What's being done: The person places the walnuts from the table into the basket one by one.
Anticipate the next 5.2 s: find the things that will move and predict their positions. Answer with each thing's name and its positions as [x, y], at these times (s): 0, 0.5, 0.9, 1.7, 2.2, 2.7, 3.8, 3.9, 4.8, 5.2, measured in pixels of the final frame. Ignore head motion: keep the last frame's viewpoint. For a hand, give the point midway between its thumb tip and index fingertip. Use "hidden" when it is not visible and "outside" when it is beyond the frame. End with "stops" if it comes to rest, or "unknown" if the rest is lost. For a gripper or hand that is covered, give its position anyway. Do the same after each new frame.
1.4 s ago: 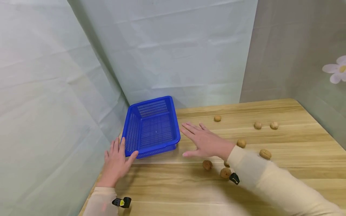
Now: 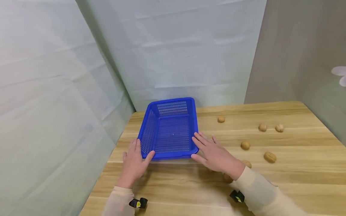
large oblong walnut: [270, 157] [270, 157] [270, 157] [270, 157] [270, 157] [270, 157] [237, 152] [237, 152] [223, 138] [190, 127]

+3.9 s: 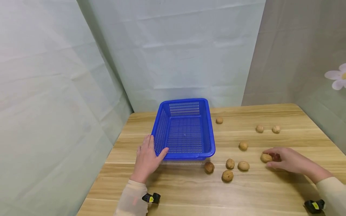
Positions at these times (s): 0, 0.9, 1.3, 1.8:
large oblong walnut: [267, 158] [259, 142] [235, 128] [203, 120]
right hand: [259, 159] [252, 145] [225, 130] [192, 124]

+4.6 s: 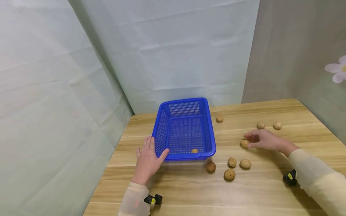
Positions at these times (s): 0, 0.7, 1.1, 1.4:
golden brown walnut: [245, 143] [243, 139] [230, 122] [213, 116]
right hand: [241, 141] [236, 139] [222, 123] [205, 118]

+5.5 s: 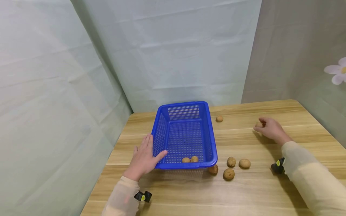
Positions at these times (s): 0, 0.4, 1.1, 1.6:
pale round walnut: [259, 125] [259, 127] [237, 121] [207, 119]
right hand: [252, 123] [251, 126] [229, 121] [199, 120]

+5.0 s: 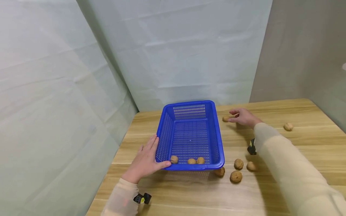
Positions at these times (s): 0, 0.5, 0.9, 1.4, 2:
tan walnut: [226, 119] [226, 119] [227, 120] [226, 117] [206, 133]
right hand: [223, 116] [222, 118] [220, 121] [219, 118] [199, 135]

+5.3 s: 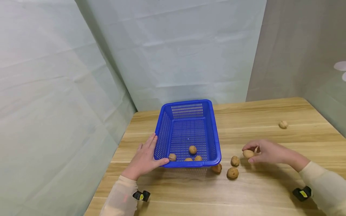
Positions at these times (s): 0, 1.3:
pale oval walnut: [249, 154] [196, 122]
right hand: [240, 156] [189, 125]

